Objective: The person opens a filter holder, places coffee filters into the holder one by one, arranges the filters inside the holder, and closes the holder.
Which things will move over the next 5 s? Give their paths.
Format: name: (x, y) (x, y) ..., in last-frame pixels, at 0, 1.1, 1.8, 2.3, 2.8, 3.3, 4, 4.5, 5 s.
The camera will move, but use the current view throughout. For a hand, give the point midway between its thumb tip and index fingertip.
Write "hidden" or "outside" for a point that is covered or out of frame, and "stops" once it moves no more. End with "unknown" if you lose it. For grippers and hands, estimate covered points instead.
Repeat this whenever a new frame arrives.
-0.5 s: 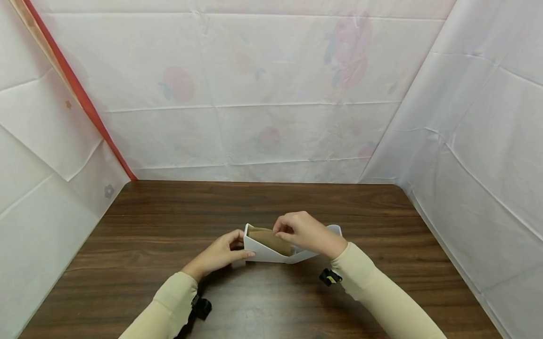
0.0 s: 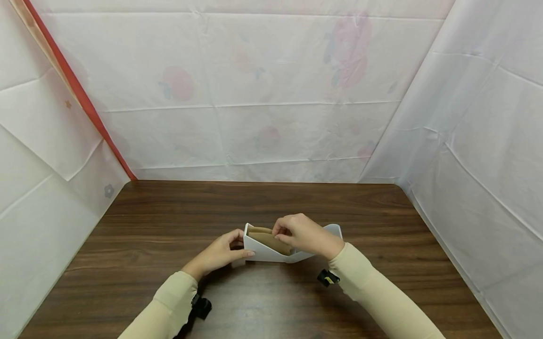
right hand: (267, 239) (268, 235) (283, 229) (298, 228) (309, 226) (317, 233) (324, 238) (324, 240) (319, 237)

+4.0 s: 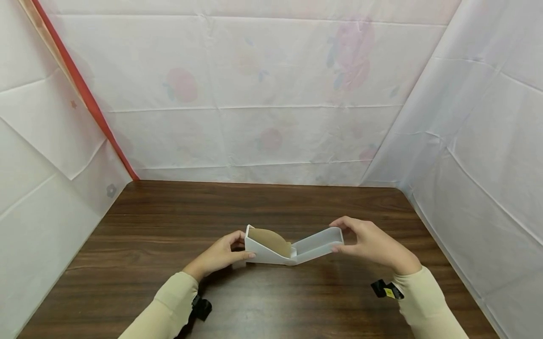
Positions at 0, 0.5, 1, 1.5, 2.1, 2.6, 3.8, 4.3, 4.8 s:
right hand: (325, 240) (325, 242) (320, 240) (312, 237) (301, 235) (280, 233) (252, 236) (249, 237) (247, 238)

